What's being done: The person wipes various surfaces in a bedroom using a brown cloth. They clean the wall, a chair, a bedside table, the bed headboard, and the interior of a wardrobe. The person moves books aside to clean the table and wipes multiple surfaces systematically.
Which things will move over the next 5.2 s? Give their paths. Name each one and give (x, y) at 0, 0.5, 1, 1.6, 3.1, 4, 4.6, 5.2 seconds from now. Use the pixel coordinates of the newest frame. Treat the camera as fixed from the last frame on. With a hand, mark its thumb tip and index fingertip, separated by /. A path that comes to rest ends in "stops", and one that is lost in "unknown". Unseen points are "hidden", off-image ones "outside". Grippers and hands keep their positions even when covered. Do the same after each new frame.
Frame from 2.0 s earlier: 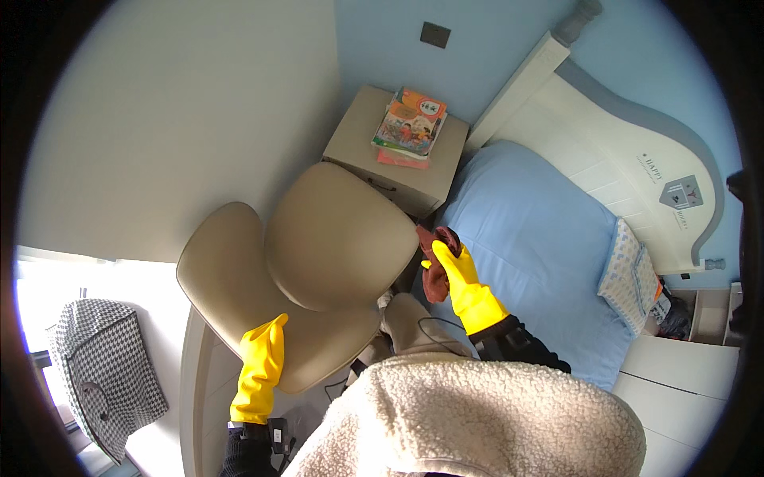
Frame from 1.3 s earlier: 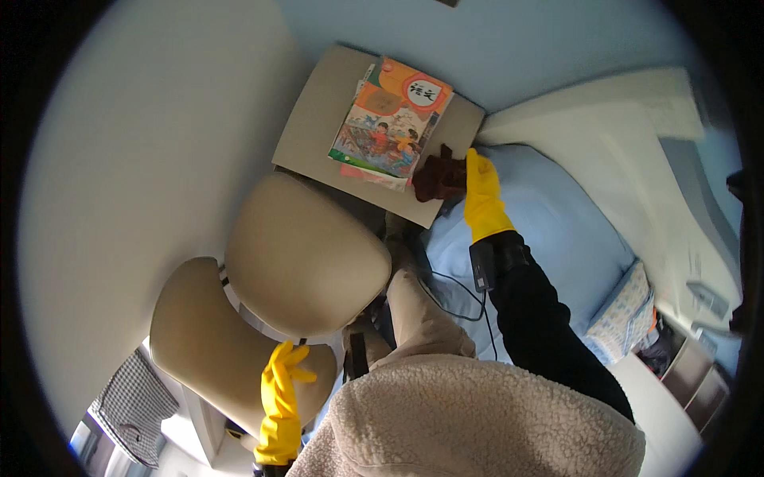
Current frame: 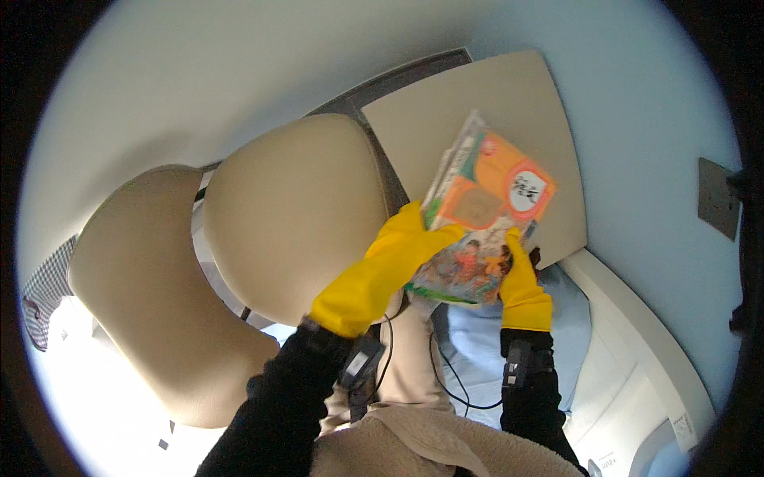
brown cloth: (534, 256) (534, 256) (534, 256) (505, 287) (510, 313) (463, 170) (444, 92) (530, 151)
stack of books with orange cover: (480, 217) (291, 280) (279, 275) stops
left hand: (455, 232)/(426, 208) (273, 312)/(266, 297) (291, 371)/(256, 353) (440, 365)/(448, 350) (451, 251)/(435, 227) (459, 225)/(426, 201) (466, 231)/(439, 204) (468, 227)/(442, 201)
right hand: (506, 237)/(499, 232) (315, 279)/(327, 260) (401, 306)/(397, 300) (506, 281)/(519, 264) (481, 299)/(498, 277) (419, 183)/(418, 168) (380, 100)/(386, 88) (519, 127)/(520, 128)

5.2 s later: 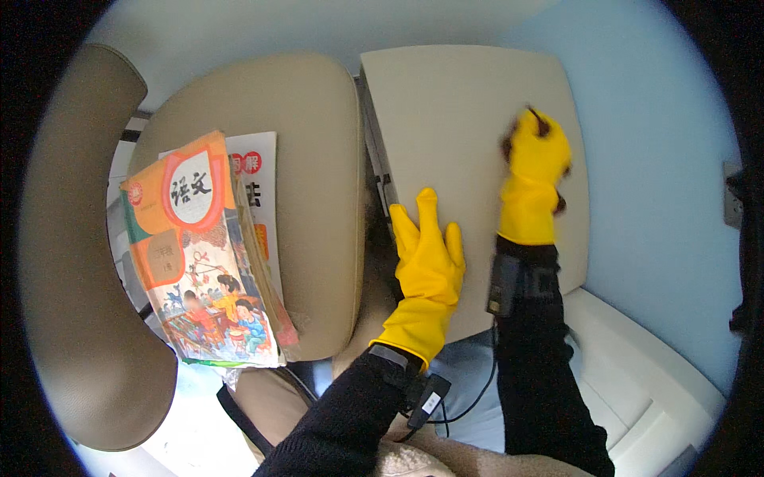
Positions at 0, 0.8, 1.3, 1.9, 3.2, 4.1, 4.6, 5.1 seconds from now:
brown cloth: (525, 149) (510, 94) (516, 58) (552, 255) (544, 178) (557, 143) (484, 322) (510, 289)
right hand: (516, 116)/(517, 120) (455, 47)/(463, 52) (500, 33)/(507, 29) (554, 243)/(565, 237) (529, 173)/(541, 159) (539, 149)/(548, 137) (481, 328)/(478, 310) (502, 291)/(516, 273)

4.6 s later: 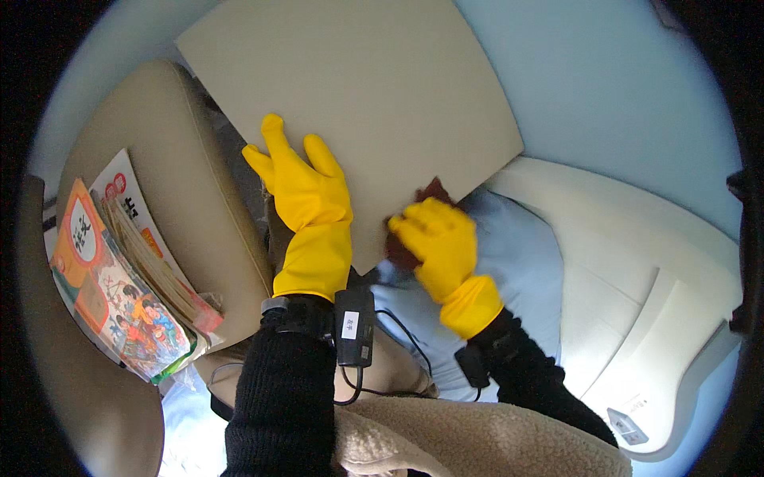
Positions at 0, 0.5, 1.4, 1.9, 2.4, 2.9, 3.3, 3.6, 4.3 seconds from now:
brown cloth: (413, 229) (426, 182) (680, 295) (612, 358) (623, 276) (673, 365) (684, 311) (654, 390) (701, 339)
left hand: (313, 138)/(270, 121) (310, 137)/(268, 118) (297, 263)/(295, 228) (405, 286)/(406, 253) (677, 394)/(704, 383) unknown
right hand: (412, 237)/(400, 218) (419, 188)/(425, 162) (666, 285)/(695, 295) (619, 358)/(620, 349) (629, 274)/(641, 259) (676, 356)/(684, 371) (684, 304)/(703, 309) (658, 397)/(658, 395) (698, 341)/(710, 342)

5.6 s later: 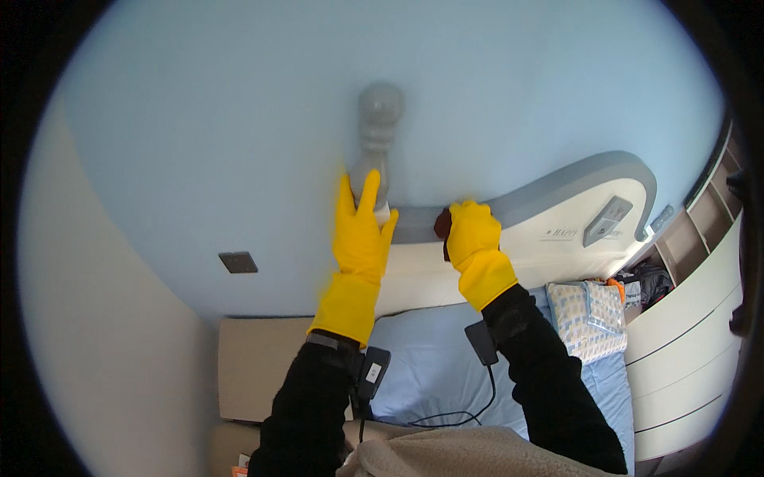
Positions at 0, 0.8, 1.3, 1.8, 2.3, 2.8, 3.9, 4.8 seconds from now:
brown cloth: (445, 227) (371, 106) (377, 234) (466, 202) (590, 184) (419, 275) (482, 274) (364, 298)
left hand: (392, 214)/(370, 172) (302, 240)/(305, 222) (320, 225)/(326, 201) (395, 217)/(408, 201) (378, 223)/(388, 209) (371, 231)/(379, 214) (368, 243)/(376, 228) (365, 241)/(372, 224)
right hand: (455, 222)/(453, 216) (378, 116)/(382, 77) (381, 240)/(376, 220) (469, 209)/(473, 181) (577, 194)/(596, 173) (434, 287)/(445, 261) (476, 267)/(479, 268) (370, 293)/(382, 282)

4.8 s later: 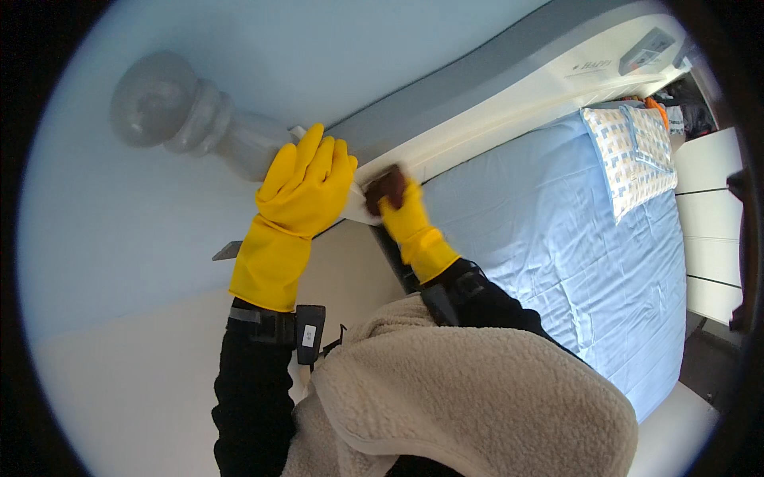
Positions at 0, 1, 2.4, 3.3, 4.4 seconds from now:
brown cloth: (386, 190) (391, 170) (571, 31) (511, 99) (482, 134)
left hand: (341, 164)/(338, 146) (333, 162)/(332, 143) (329, 170)/(326, 150) (324, 164)/(319, 150) (324, 163)/(320, 145)
right hand: (389, 183)/(398, 165) (406, 145)/(411, 126) (557, 35)/(592, 22) (510, 88)/(537, 76) (486, 121)/(496, 114)

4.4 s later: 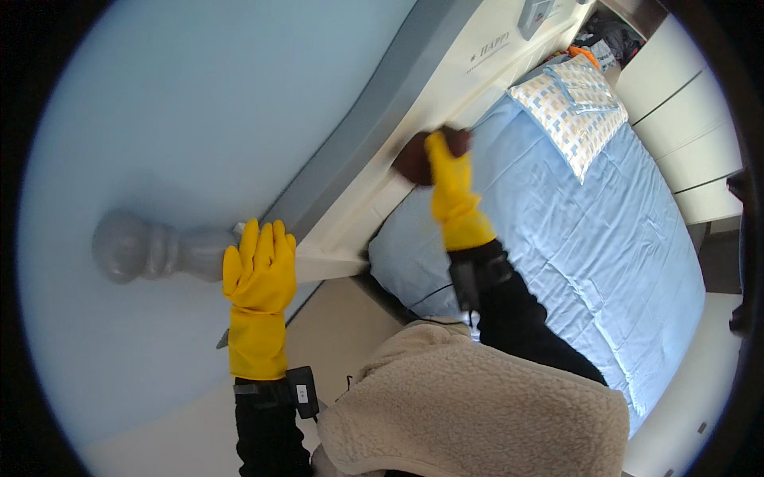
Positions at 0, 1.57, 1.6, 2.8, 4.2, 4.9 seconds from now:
brown cloth: (427, 155) (370, 307) (369, 319) (379, 456) outside outside
left hand: (284, 240)/(274, 224) (407, 444)/(412, 438) (411, 446)/(417, 440) outside outside outside
right hand: (427, 141)/(435, 130) (367, 313)/(350, 299) (365, 323)/(348, 310) (364, 460)/(367, 456) outside outside

